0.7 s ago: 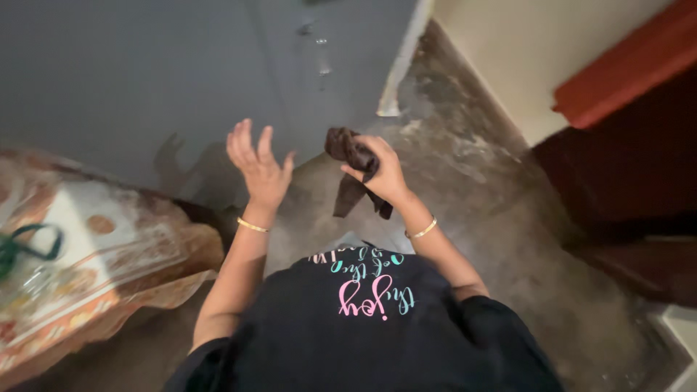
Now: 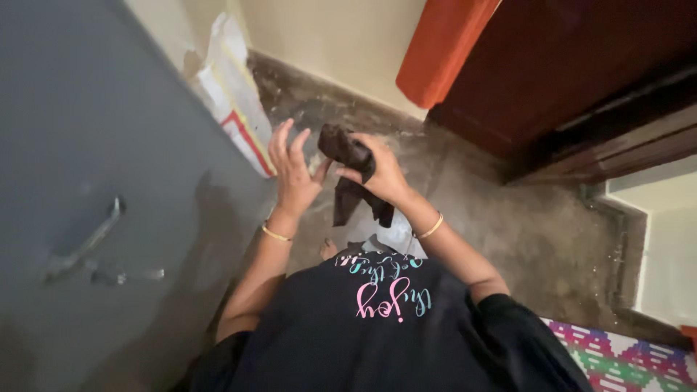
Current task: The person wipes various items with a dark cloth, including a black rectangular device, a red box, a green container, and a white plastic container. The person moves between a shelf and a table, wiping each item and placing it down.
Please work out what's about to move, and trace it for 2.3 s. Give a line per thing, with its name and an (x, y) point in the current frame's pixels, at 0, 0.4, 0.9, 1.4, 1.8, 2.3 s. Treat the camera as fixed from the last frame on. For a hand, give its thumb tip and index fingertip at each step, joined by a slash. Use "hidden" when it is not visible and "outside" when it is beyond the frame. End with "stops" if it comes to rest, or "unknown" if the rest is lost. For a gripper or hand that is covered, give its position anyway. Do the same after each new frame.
dark brown cloth: (351, 166) (357, 68) outside outside outside outside
left hand: (328, 157)/(302, 129) (322, 55)/(298, 12) outside outside outside outside
right hand: (338, 173)/(349, 139) (345, 70)/(357, 38) outside outside outside outside

